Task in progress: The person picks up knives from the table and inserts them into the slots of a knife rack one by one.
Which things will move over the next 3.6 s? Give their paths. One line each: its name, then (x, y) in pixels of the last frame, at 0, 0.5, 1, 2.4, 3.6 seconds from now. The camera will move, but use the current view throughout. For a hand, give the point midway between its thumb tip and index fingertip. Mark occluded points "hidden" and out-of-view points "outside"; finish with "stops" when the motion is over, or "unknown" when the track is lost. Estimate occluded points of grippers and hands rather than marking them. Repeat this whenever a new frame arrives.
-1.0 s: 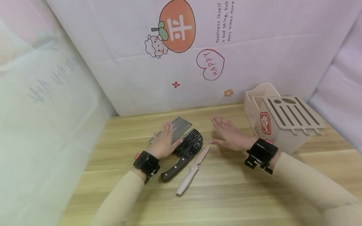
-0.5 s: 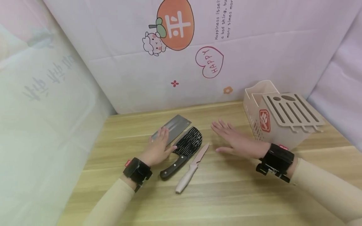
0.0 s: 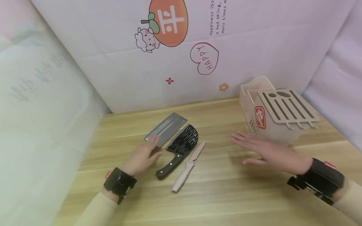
steel cleaver with brown wooden handle: (161, 134) (161, 134) (161, 134) (166, 139) (163, 125)
left hand: (164, 145) (143, 149) (144, 152) (146, 156) (147, 109)
right hand: (240, 152) (286, 161) (313, 134) (298, 127) (296, 134)

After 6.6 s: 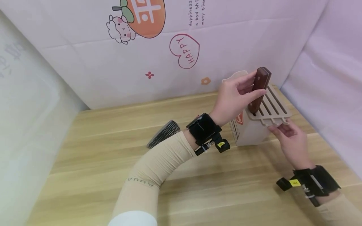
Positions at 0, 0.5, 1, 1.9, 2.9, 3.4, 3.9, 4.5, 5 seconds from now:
small pale pink knife: (170, 164) (170, 164) (170, 164) (169, 162) (178, 159) (185, 136) (196, 70) (245, 59) (268, 59)
left hand: (265, 81) (260, 83) (214, 111) (169, 182) (183, 181) (192, 139) (194, 60) (241, 42) (277, 48)

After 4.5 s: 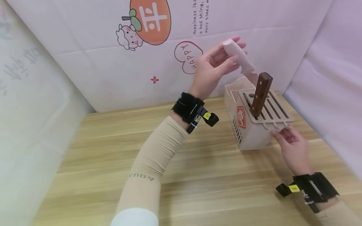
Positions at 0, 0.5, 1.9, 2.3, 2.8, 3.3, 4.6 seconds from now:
small pale pink knife: (246, 65) (269, 65) hidden hidden hidden hidden hidden
left hand: (242, 50) (277, 55) unknown

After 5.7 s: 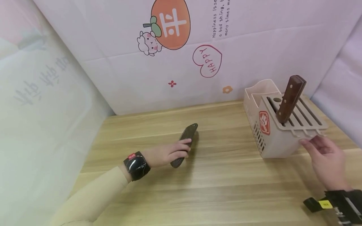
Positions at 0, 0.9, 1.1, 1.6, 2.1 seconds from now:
black patterned cleaver with dark handle: (185, 145) (218, 131) hidden (320, 109) hidden

